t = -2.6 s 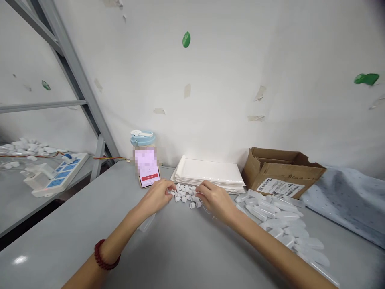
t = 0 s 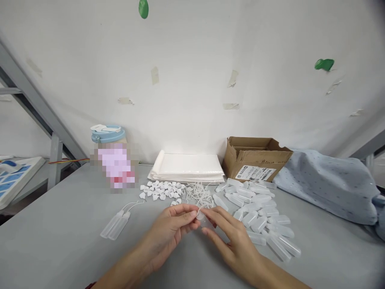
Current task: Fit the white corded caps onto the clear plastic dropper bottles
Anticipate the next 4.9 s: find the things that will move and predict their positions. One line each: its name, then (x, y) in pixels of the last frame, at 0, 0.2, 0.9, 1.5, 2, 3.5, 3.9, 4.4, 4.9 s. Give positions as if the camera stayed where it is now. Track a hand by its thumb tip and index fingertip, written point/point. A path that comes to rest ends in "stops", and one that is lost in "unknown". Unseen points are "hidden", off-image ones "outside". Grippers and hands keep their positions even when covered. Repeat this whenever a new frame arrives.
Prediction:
clear plastic dropper bottle: (206, 221) (205, 219) (207, 219) (202, 210) (176, 202) (161, 196) (160, 199) stops
white corded cap: (200, 210) (198, 209) (200, 209) (199, 199) (177, 184) (165, 174) (163, 178) (164, 181) (163, 182)
left hand: (199, 211)/(200, 210) (198, 210)/(201, 211) (202, 216)/(206, 217) (200, 221)/(203, 206) (177, 212)/(178, 187) (157, 203)/(166, 182) (157, 206)/(168, 187) (157, 206)/(167, 189) (160, 208)/(166, 183)
right hand: (207, 229)/(198, 213) (207, 226)/(198, 211) (209, 225)/(203, 211) (202, 215)/(197, 207) (176, 197)/(175, 192) (163, 182)/(156, 185) (162, 183)/(158, 189) (161, 185)/(159, 192) (163, 184)/(157, 189)

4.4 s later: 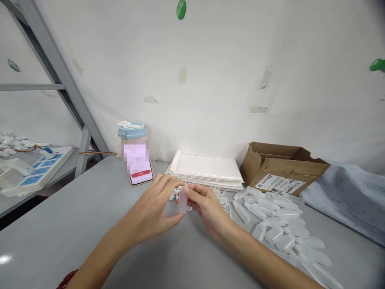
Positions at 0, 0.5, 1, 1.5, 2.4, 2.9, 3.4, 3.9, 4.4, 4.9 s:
clear plastic dropper bottle: (182, 201) (182, 202) (174, 208) (141, 229) (140, 223) (128, 220) (117, 217) (123, 221) stops
white corded cap: (185, 182) (184, 183) (179, 192) (152, 211) (155, 207) (143, 202) (133, 198) (141, 199) (138, 200) (137, 199)
left hand: (177, 207)/(187, 191) (180, 210)/(187, 185) (175, 214)/(184, 199) (147, 239)/(157, 213) (142, 245)/(157, 212) (142, 243)/(154, 213) (132, 204)/(132, 193) (137, 207)/(136, 212) (136, 205)/(136, 209) (138, 199)/(136, 199)
right hand: (184, 186)/(180, 193) (186, 186)/(179, 189) (178, 193)/(177, 198) (162, 212)/(158, 212) (174, 206)/(170, 207) (183, 193)/(181, 193) (184, 196)/(181, 196) (183, 196)/(180, 198) (184, 196)/(181, 196) (219, 194)/(215, 195)

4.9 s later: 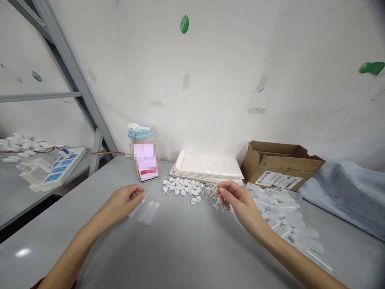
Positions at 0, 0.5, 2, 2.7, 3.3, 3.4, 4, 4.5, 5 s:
clear plastic dropper bottle: hidden (258, 223) (239, 219) (242, 228) (243, 238) (244, 238) (243, 237) (242, 240) (244, 240)
white corded cap: hidden hidden (226, 208) (231, 211) (234, 216) (236, 217) (234, 217) (227, 217) (226, 217)
left hand: (148, 193)/(145, 194) (185, 190)/(187, 194) (225, 210)/(227, 215) (231, 218)/(233, 225) (237, 227)/(241, 234) (238, 230)/(243, 236) (238, 230)/(242, 236) (234, 227)/(235, 233) (233, 226)/(233, 231)
right hand: (220, 188)/(217, 189) (265, 210)/(260, 210) (247, 228)/(241, 216) (247, 236)/(241, 220) (245, 246)/(237, 218) (244, 246)/(239, 219) (243, 247)/(242, 220) (244, 243)/(237, 221) (247, 238)/(235, 227)

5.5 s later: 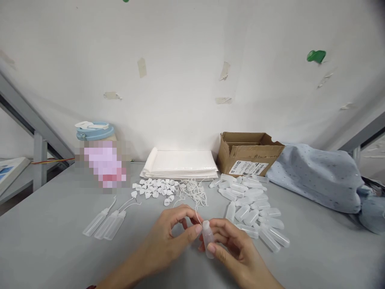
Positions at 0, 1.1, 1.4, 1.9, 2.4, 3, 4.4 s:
clear plastic dropper bottle: (208, 239) (210, 238) (205, 235) (142, 236) (124, 231) (126, 232) (122, 228)
white corded cap: (198, 214) (209, 220) (208, 217) (149, 208) (137, 207) (138, 206) (129, 208)
left hand: (200, 226)/(202, 229) (209, 253)/(215, 225) (202, 244)/(212, 222) (134, 250)/(153, 223) (119, 241)/(136, 221) (122, 243)/(134, 222) (122, 240)/(129, 222)
right hand: (208, 242)/(204, 227) (211, 235)/(210, 229) (208, 234)/(203, 228) (209, 235)/(204, 227) (207, 232)/(204, 226) (209, 230)/(204, 227) (128, 239)/(130, 219)

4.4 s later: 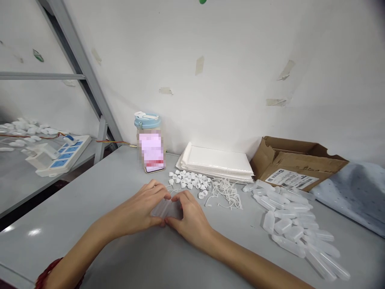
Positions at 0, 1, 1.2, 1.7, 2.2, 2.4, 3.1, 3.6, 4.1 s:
clear plastic dropper bottle: (269, 222) (269, 222) (269, 222) (269, 223) (269, 224) (267, 222) (252, 231) (247, 246) (249, 248)
white corded cap: hidden hidden hidden hidden hidden (219, 204) (229, 214) (244, 232) (245, 236)
left hand: (165, 219)/(170, 205) (164, 220)/(171, 200) (173, 220)/(176, 199) (206, 202)/(207, 199) (210, 204)/(210, 208) (212, 204)/(215, 211) (228, 220)/(232, 226) (241, 238)/(253, 245) (244, 245)/(246, 243)
right hand: (168, 219)/(170, 203) (177, 219)/(176, 203) (203, 221)/(200, 211) (262, 216)/(255, 212) (274, 224)/(267, 222) (273, 227)/(264, 219) (260, 235)/(255, 237) (254, 256)/(250, 248) (254, 262)/(247, 236)

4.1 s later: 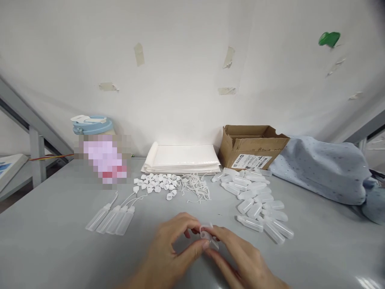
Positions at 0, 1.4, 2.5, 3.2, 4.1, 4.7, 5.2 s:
clear plastic dropper bottle: (210, 239) (201, 242) (130, 225) (129, 225) (128, 227) (131, 222) (131, 222)
white corded cap: (205, 230) (201, 215) (140, 203) (140, 204) (142, 205) (143, 206) (144, 207)
clear plastic dropper bottle: (250, 223) (250, 223) (250, 223) (250, 223) hidden hidden (251, 215)
left hand: (203, 239)/(205, 236) (192, 245)/(203, 226) (123, 239)/(138, 214) (123, 239)/(139, 214) (126, 242)/(139, 219) (136, 233)/(155, 206) (202, 195)/(204, 196)
right hand: (213, 252)/(203, 231) (204, 245)/(202, 219) (208, 229)/(206, 212) (210, 226)/(208, 210) (214, 221)/(212, 206) (233, 204)/(229, 191) (244, 216)/(235, 213)

